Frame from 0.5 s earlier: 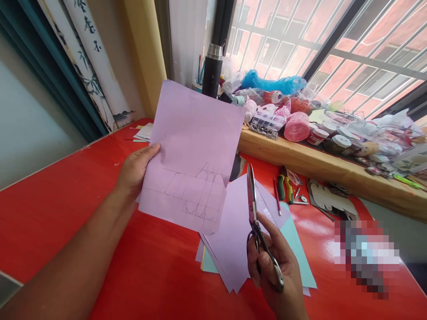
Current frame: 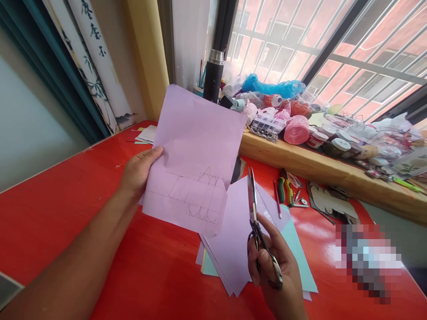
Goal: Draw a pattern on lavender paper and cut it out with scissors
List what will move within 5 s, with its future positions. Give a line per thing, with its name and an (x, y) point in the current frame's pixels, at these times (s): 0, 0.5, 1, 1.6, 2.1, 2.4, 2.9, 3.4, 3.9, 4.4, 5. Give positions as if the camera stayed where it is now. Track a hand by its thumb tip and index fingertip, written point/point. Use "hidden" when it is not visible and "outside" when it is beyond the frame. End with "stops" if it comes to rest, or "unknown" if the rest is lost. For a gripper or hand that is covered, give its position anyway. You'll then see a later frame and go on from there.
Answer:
lavender paper sheet with drawn pattern: (194, 161) (195, 164) (208, 192) (215, 228) (244, 228) (245, 232) (248, 207) (202, 165) (203, 151) (206, 146) (206, 144)
metal scissors: (256, 228) (251, 233) (260, 227) (267, 247) (284, 242) (291, 244) (284, 251) (282, 220) (236, 241) (229, 246) (229, 248)
right hand: (260, 244)/(254, 217) (259, 259)/(248, 221) (267, 231)/(258, 212) (261, 225)/(257, 214) (277, 221)/(284, 212) (285, 222)/(287, 211) (276, 227)/(278, 219) (281, 225)/(280, 211) (247, 279)/(232, 230) (243, 285)/(225, 235) (245, 288)/(224, 237)

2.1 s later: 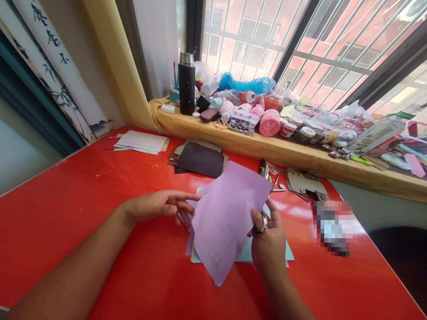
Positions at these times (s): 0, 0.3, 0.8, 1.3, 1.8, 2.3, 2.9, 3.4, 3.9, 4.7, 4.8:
lavender paper sheet with drawn pattern: (227, 216) (227, 218) (227, 196) (183, 164) (183, 151) (186, 145) (186, 144) (178, 148) (183, 148) (190, 145) (190, 145)
metal scissors: (260, 221) (266, 222) (258, 228) (257, 203) (216, 226) (211, 232) (211, 234) (209, 241) (211, 237) (214, 234) (213, 233)
left hand: (182, 212)/(203, 201) (203, 227)/(203, 221) (192, 188)/(194, 187) (158, 157)/(152, 158) (141, 148)/(143, 152) (138, 151)/(144, 152) (145, 155)/(154, 154) (141, 152)/(143, 153) (141, 153)/(144, 154) (147, 156)/(157, 157) (147, 155)/(156, 157)
right hand: (252, 204)/(261, 196) (259, 203)/(263, 195) (250, 209)/(254, 203) (255, 207)/(256, 196) (225, 255)/(214, 218) (223, 261)/(209, 224) (223, 262)/(208, 226) (223, 279)/(205, 233) (223, 267)/(206, 229) (227, 261)/(208, 226) (227, 260)/(207, 227)

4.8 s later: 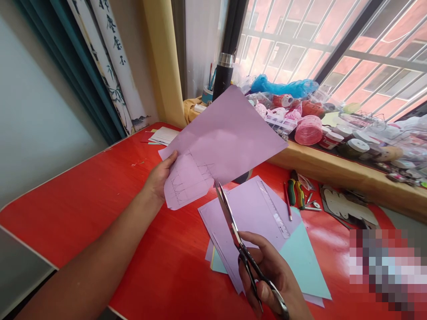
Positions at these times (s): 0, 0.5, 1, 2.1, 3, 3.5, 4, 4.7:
lavender paper sheet with drawn pattern: (220, 147) (225, 154) (230, 160) (236, 158) (234, 156) stops
metal scissors: (242, 246) (242, 247) (244, 245) (251, 238) (246, 242) (244, 244) stops
left hand: (179, 152)/(186, 154) (182, 152)/(188, 156) (190, 151)/(190, 158) (198, 156)/(194, 158) (194, 152)/(190, 153) stops
right hand: (261, 284)/(234, 237) (261, 286)/(236, 237) (261, 283)/(238, 234) (261, 272)/(245, 227) (254, 275)/(242, 230) (252, 276)/(239, 231) stops

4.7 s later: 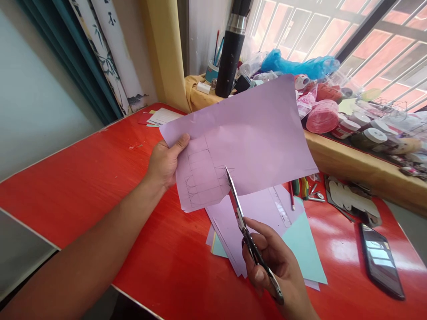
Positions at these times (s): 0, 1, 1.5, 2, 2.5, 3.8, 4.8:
lavender paper sheet with drawn pattern: (238, 142) (241, 148) (239, 156) (239, 164) (237, 171) (235, 175) (235, 175)
metal scissors: (246, 232) (246, 232) (242, 232) (238, 236) (235, 239) (234, 240) (231, 244)
left hand: (193, 132)/(189, 134) (200, 143)/(197, 136) (197, 136)/(197, 137) (195, 136)/(197, 140) (198, 137)/(198, 141) (198, 139)/(199, 140) (199, 143)/(200, 145)
right hand: (254, 265)/(243, 220) (252, 261)/(243, 219) (249, 263)/(238, 221) (245, 270)/(235, 225) (244, 276)/(232, 228) (243, 276)/(232, 230) (239, 282)/(227, 234)

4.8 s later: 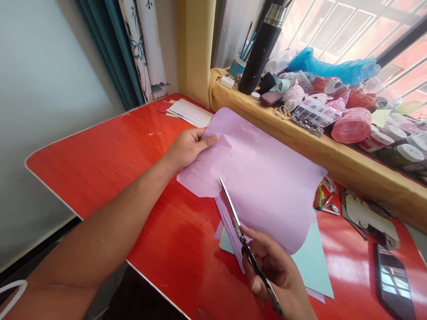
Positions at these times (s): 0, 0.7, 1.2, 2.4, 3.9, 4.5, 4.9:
metal scissors: (244, 241) (261, 228) (256, 228) (258, 229) (259, 229) (256, 230) (254, 230)
left hand: (223, 137)/(221, 140) (241, 159)/(246, 155) (241, 158)/(240, 157) (240, 157)/(239, 158) (242, 159)/(236, 162) (242, 158)/(236, 162) (240, 156)/(234, 160)
right hand: (251, 279)/(240, 230) (261, 249)/(253, 212) (257, 248)/(248, 214) (266, 259)/(253, 215) (264, 260)/(255, 217) (260, 260)/(253, 218) (256, 259)/(251, 219)

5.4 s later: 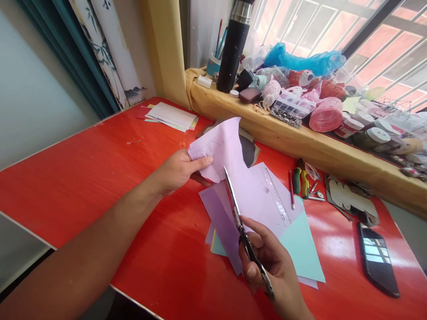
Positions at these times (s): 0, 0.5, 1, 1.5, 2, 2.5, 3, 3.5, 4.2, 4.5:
left hand: (220, 160)/(216, 165) (220, 161)/(216, 164) (220, 160)/(215, 163) (221, 161)/(214, 165) (220, 163)/(215, 165) (217, 165)/(212, 170) (217, 166)/(213, 172) (218, 166)/(213, 171) (217, 166)/(211, 171) (217, 166)/(209, 174)
right hand: (247, 262)/(238, 219) (246, 262)/(238, 219) (244, 263)/(237, 220) (249, 263)/(239, 220) (253, 265)/(243, 220) (253, 269)/(241, 221) (252, 268)/(242, 221) (253, 266)/(241, 221) (251, 267)/(239, 221) (247, 268)/(237, 222)

